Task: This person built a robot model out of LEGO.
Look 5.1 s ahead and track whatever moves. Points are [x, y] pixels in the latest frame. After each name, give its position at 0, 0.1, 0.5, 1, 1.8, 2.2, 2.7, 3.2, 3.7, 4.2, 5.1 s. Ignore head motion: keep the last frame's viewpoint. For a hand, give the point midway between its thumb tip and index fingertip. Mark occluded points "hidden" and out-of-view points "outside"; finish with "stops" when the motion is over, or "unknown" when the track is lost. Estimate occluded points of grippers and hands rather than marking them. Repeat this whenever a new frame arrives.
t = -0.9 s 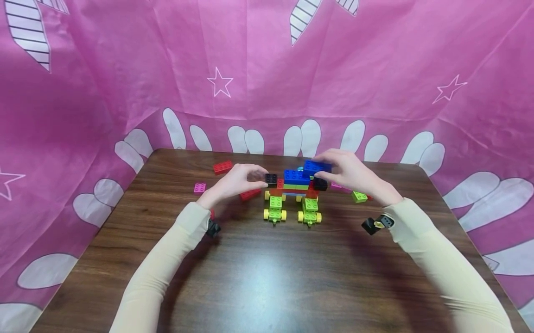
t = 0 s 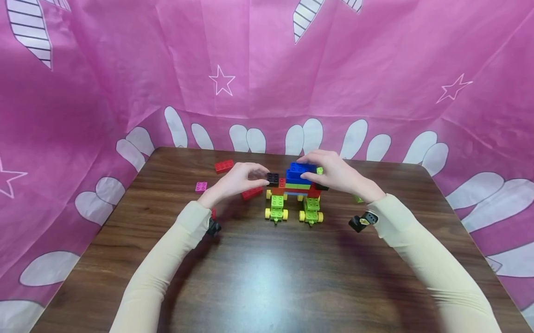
left hand: [273, 179] [273, 179] [274, 179] [274, 179] [294, 166] [299, 167] stops

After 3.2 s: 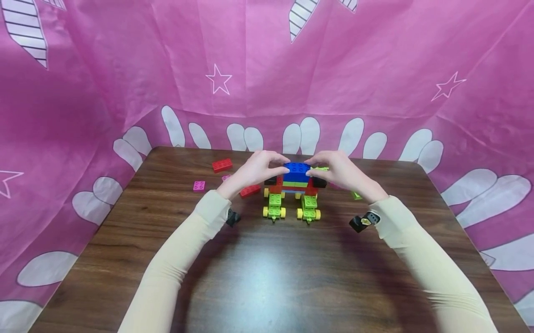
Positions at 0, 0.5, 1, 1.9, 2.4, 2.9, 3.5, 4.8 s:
left hand: [295, 167] [295, 167] [295, 167] [295, 166] [294, 166] [293, 167] [277, 168] [253, 191]

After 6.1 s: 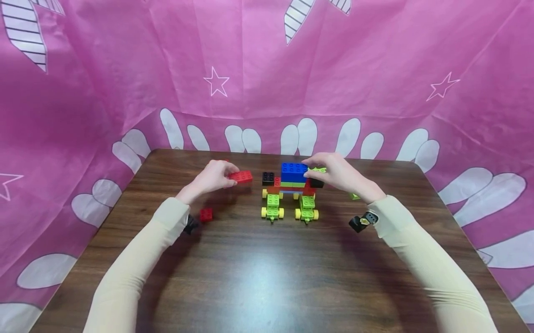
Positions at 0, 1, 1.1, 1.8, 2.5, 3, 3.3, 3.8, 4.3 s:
red 2x4 brick: [240, 177] [264, 155] [268, 154] [282, 160] stops
left hand: [241, 177] [266, 155] [268, 155] [283, 160] stops
right hand: [309, 170] [309, 170] [309, 170] [309, 170] [309, 171] [309, 171] [309, 171] [306, 168] [299, 163]

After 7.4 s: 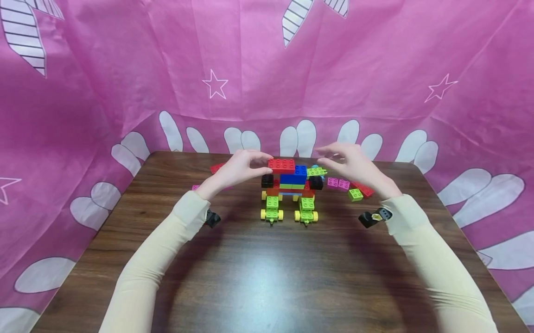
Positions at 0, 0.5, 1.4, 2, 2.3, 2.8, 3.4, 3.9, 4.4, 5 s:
red 2x4 brick: [363, 190] [363, 190] [362, 188] [370, 188] [372, 186] [367, 175] [345, 167] [331, 164] [320, 163] [309, 165]
right hand: [324, 158] [364, 171] [374, 188] [379, 190] [382, 188] [378, 176] [356, 168] [342, 164] [330, 162] [320, 164]

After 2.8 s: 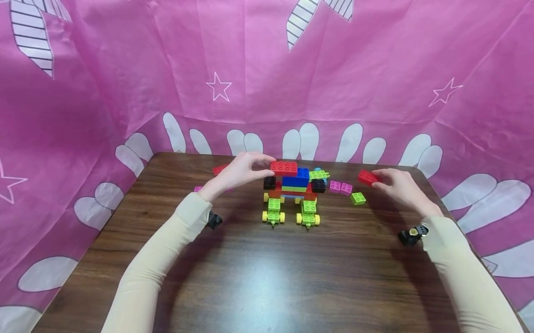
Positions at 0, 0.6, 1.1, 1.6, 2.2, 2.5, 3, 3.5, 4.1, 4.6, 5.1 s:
red 2x4 brick: [370, 179] [348, 171] [334, 167] [323, 166] [312, 168] stops
right hand: [382, 179] [360, 171] [345, 168] [333, 166] [323, 168] [319, 169] [315, 168] [310, 169] stops

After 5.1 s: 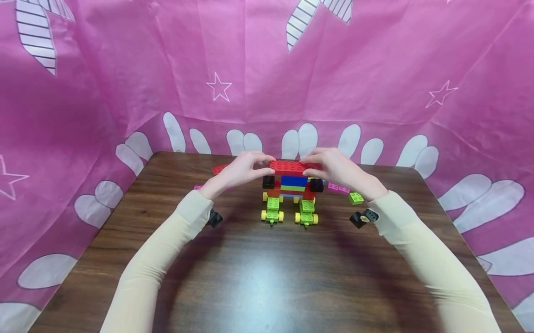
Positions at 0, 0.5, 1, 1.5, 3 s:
red 2x4 brick: [219, 170] [219, 170] [219, 170] [223, 170] [233, 149]
left hand: [280, 167] [279, 166] [246, 157] [223, 169] [228, 149]
right hand: [307, 170] [318, 169] [326, 169] stops

